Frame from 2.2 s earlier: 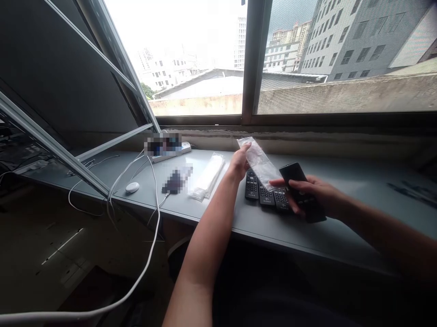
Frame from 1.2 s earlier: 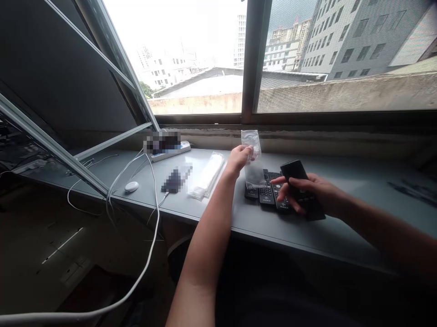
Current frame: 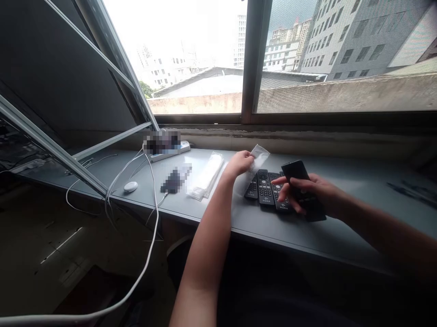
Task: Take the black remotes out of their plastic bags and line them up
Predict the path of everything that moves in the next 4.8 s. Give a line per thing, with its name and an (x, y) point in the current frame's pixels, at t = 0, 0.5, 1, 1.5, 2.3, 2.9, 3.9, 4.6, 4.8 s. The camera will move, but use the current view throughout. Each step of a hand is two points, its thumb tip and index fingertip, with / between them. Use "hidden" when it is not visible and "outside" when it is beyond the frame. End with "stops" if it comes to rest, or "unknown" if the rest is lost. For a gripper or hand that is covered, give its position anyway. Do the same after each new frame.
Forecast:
clear plastic bag: (250, 170) (215, 166) (212, 172) (206, 175) stops
black remote: (303, 190) (303, 189) (303, 189) (305, 182) (296, 173) (294, 170) (298, 168) (301, 166) (302, 167)
left hand: (252, 162)/(255, 161) (218, 157)/(216, 150) (215, 155)/(208, 151) (306, 148)/(304, 159) (250, 148)/(254, 155) (262, 153)/(261, 163) stops
right hand: (288, 179)/(273, 185) (289, 179)/(274, 185) (288, 179)/(274, 185) (292, 163)/(288, 180) (294, 166)/(283, 166) (295, 163)/(284, 162) (297, 164)/(284, 159) (301, 159)/(289, 163) (301, 158)/(286, 161)

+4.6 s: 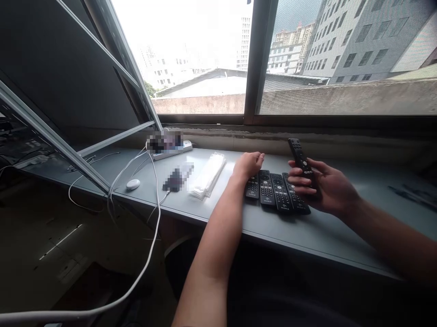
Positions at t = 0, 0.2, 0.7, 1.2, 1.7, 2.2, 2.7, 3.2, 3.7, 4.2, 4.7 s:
black remote: (303, 167) (303, 168) (299, 168) (299, 167) (305, 161) (307, 165) (303, 185) (306, 188) (299, 187) (298, 182) (294, 181)
black remote: (281, 193) (281, 193) (281, 193) (281, 193) (281, 193) (281, 193) (281, 193) (281, 193) (277, 192) (274, 191) (271, 192)
black remote: (298, 199) (298, 199) (298, 199) (298, 199) (298, 199) (298, 199) (298, 199) (298, 199) (288, 192) (285, 197) (281, 198)
left hand: (264, 155)/(261, 164) (264, 155)/(261, 164) (264, 155)/(262, 164) (262, 155)/(260, 163) (260, 155)/(258, 163) (260, 158)/(258, 157) (275, 171)/(268, 167) (271, 172)/(270, 170) (271, 170)/(271, 171) (270, 169)/(269, 170) (267, 168)/(267, 169)
right hand: (303, 160)/(290, 163) (303, 159)/(288, 162) (299, 163)/(287, 160) (300, 160)/(286, 164) (295, 167)/(297, 162) (297, 159)/(298, 153) (294, 175)/(298, 169) (293, 175)/(296, 174) (279, 196)/(275, 176) (274, 203)/(267, 180) (273, 207)/(263, 181)

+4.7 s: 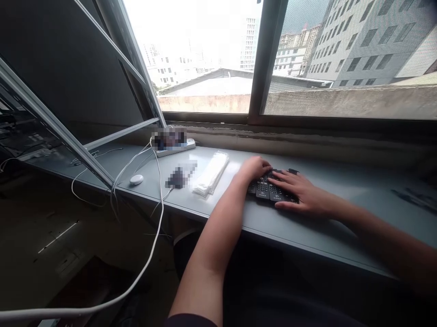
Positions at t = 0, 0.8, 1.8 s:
right hand: (276, 206)/(266, 180) (269, 198)/(261, 181) (270, 197)/(261, 176)

